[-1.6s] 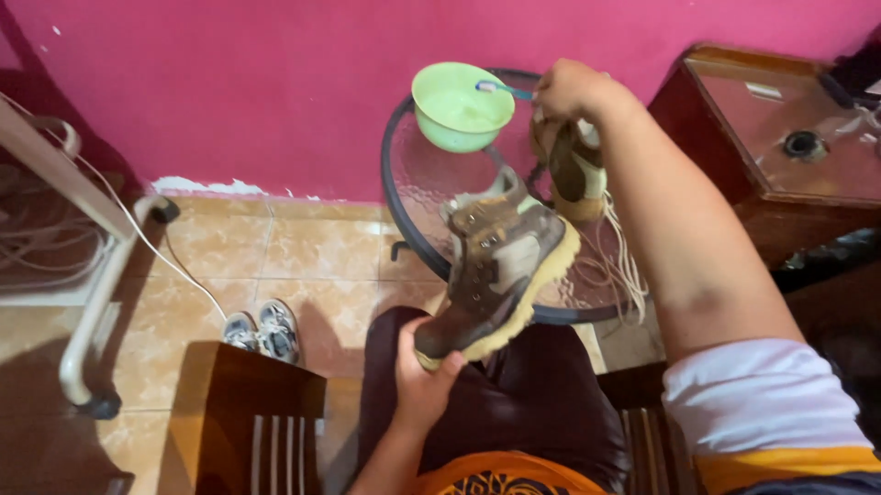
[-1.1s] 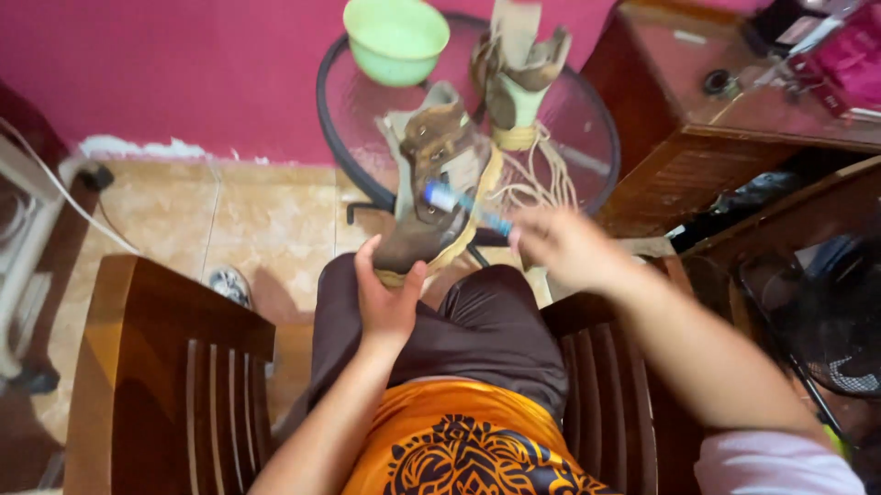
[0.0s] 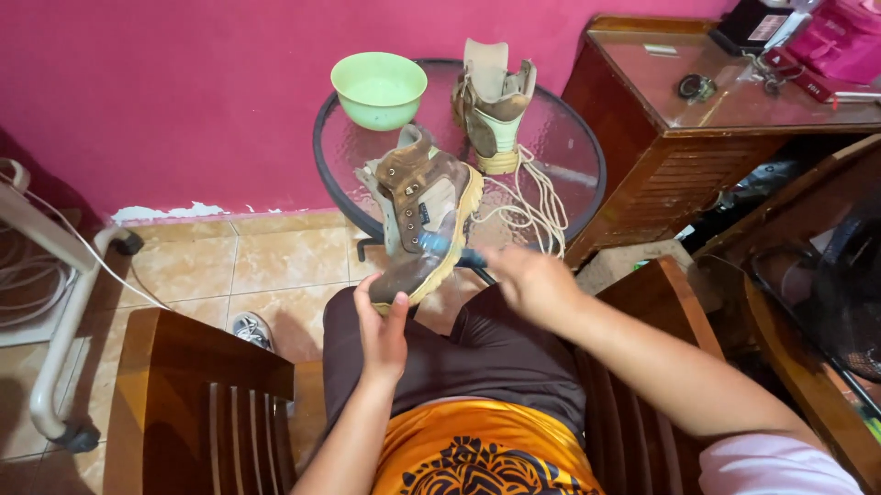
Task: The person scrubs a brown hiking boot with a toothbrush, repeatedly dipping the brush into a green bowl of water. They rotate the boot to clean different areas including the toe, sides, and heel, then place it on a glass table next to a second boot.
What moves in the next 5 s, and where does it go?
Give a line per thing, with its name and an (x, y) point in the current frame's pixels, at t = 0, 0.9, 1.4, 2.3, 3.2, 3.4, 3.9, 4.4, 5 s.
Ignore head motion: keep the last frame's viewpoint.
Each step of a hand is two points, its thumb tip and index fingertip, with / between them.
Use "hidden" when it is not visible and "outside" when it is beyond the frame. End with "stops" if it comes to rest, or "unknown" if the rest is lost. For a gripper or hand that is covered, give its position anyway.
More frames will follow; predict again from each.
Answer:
blue toothbrush: (460, 253) (475, 254) (477, 245) (448, 272) (469, 254) (446, 280) (481, 232) (452, 274) (467, 256)
left hand: (407, 293)/(381, 274) (400, 297)/(389, 276) (397, 295)/(385, 274) (379, 289)/(376, 274) (382, 291)/(381, 271) (379, 286)/(378, 267) stops
right hand: (495, 272)/(481, 261) (515, 278)/(503, 265) (512, 270)/(504, 261) (491, 285)/(478, 272) (507, 275)/(493, 260) (489, 296)/(471, 279) (515, 258)/(503, 241) (502, 288)/(483, 273) (508, 273)/(491, 258)

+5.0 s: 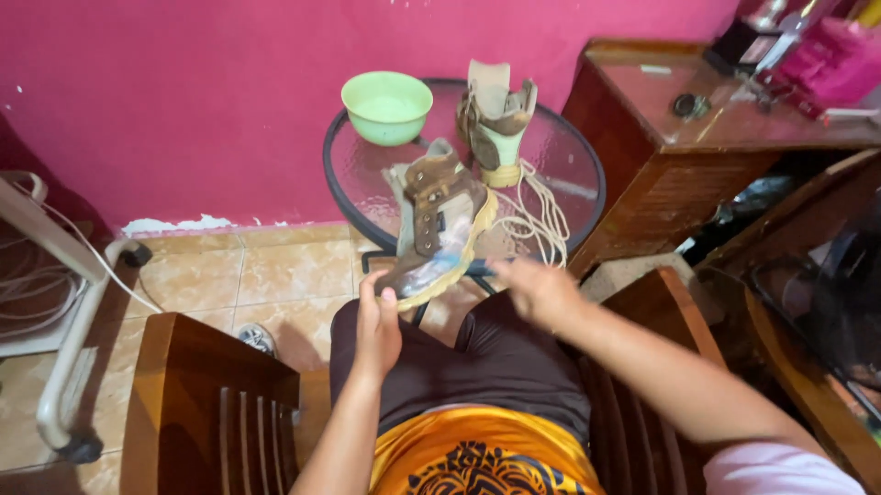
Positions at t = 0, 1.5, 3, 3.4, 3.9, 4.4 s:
blue toothbrush: (471, 265) (467, 225) (506, 207) (467, 245) (485, 239) (485, 242)
left hand: (384, 290)/(386, 273) (390, 291)/(389, 267) (378, 291)/(381, 273) (375, 292)/(380, 273) (366, 284)/(375, 267) (357, 291)/(370, 275)
right hand: (510, 282)/(494, 267) (508, 237)/(507, 236) (547, 240)/(516, 209) (505, 260)/(487, 245) (518, 260)/(512, 258) (511, 268)/(503, 262)

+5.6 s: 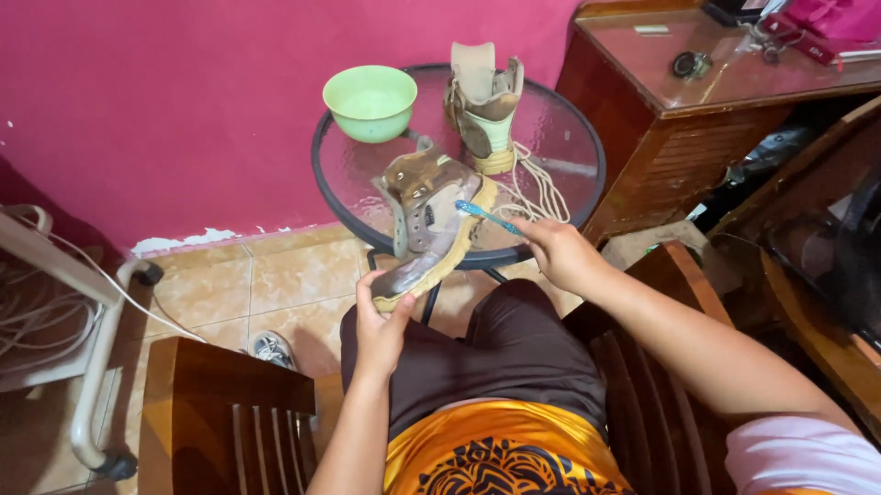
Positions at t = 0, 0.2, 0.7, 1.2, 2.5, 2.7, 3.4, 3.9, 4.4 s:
brown hiking boot: (429, 220) (429, 221) (443, 234) (451, 234) (451, 233) (448, 238) (449, 236) (453, 235) (458, 239)
blue toothbrush: (491, 219) (461, 253) (480, 228) (487, 223) (512, 202) (519, 188) (514, 227) (555, 181) (500, 208)
left hand: (411, 293)/(380, 272) (400, 292)/(376, 274) (391, 305)/(378, 280) (406, 308)/(393, 284) (413, 312)/(398, 285) (410, 313)/(396, 286) (412, 310)/(391, 281) (416, 313)/(394, 284) (432, 318)/(409, 288)
right hand: (530, 242)/(511, 227) (510, 267)/(484, 253) (536, 247)/(501, 226) (544, 241)/(508, 223) (563, 252)/(530, 201) (563, 224)/(538, 196) (566, 248)/(541, 227) (582, 212)/(572, 190) (542, 237)/(520, 216)

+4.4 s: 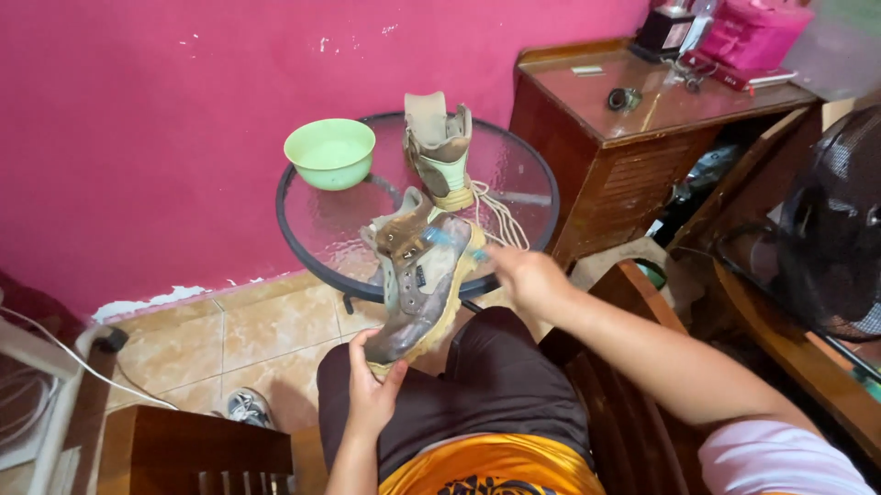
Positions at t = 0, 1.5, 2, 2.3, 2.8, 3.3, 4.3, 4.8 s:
brown hiking boot: (421, 278) (429, 280) (421, 279) (418, 280) (428, 280) (428, 279) (425, 254) (421, 256)
blue toothbrush: (460, 245) (455, 244) (424, 233) (409, 235) (429, 216) (437, 252) (479, 216) (443, 208)
left hand: (401, 359)/(377, 331) (422, 364)/(394, 338) (417, 362)/(393, 337) (417, 363)/(393, 337) (428, 365)/(397, 338) (426, 358)/(387, 329) (429, 249)/(412, 216) (420, 201)/(430, 200)
right hand: (503, 269)/(480, 251) (497, 259)/(479, 240) (478, 249)/(457, 225) (451, 245)/(451, 237) (479, 233)/(462, 211) (480, 262)/(470, 244) (499, 240)/(489, 230) (461, 238)/(452, 227)

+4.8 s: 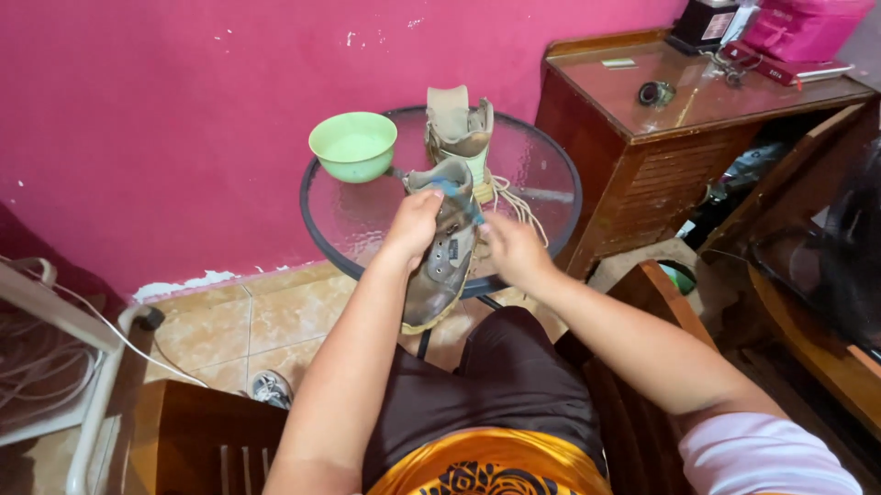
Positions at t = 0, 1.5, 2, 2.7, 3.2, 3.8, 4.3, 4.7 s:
brown hiking boot: (440, 247) (427, 242) stops
blue toothbrush: (464, 201) (473, 196) (442, 244) (438, 222) (456, 216) (439, 232) (454, 227) (502, 190)
left hand: (442, 193)/(452, 192) (398, 194)/(406, 188) (397, 188)/(404, 183) (403, 188)/(410, 182) (400, 195)/(411, 189) (405, 194)/(414, 187) (391, 193)/(400, 189) (399, 179)/(414, 178)
right hand: (481, 230)/(473, 219) (495, 232)/(492, 220) (484, 258)/(472, 241) (480, 243)/(470, 229) (484, 235)/(482, 219) (476, 248)/(466, 235) (486, 242)/(480, 234) (521, 210)/(514, 200)

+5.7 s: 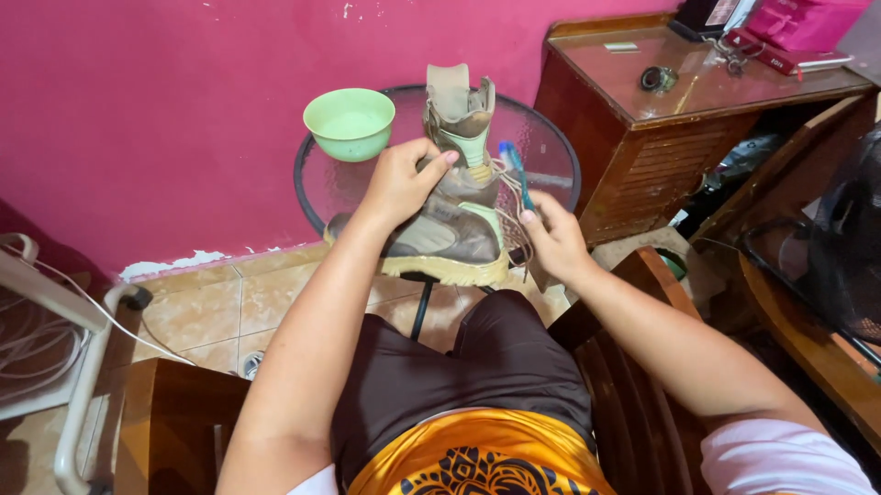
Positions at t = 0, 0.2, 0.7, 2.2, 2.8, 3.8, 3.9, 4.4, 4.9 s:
brown hiking boot: (431, 231) (447, 235) (444, 229) (424, 236) (404, 238) (395, 231) (385, 220) (391, 208) (393, 205)
blue toothbrush: (519, 176) (512, 182) (521, 181) (536, 219) (526, 142) (380, 92) (400, 85) (451, 199) (444, 198)
left hand: (453, 155)/(444, 165) (478, 174)/(468, 181) (445, 301)/(433, 291) (406, 256)/(401, 260) (379, 270)/(391, 281) (346, 266)/(379, 260) (339, 245)/(366, 239) (348, 225)/(377, 236) (354, 223)/(384, 238)
right hand: (525, 211)/(512, 194) (501, 223)/(502, 174) (502, 220)/(504, 221) (551, 240)/(547, 231) (530, 149)/(531, 151) (402, 96)/(397, 112) (417, 95)/(422, 114) (488, 219)/(477, 205) (502, 221)/(482, 198)

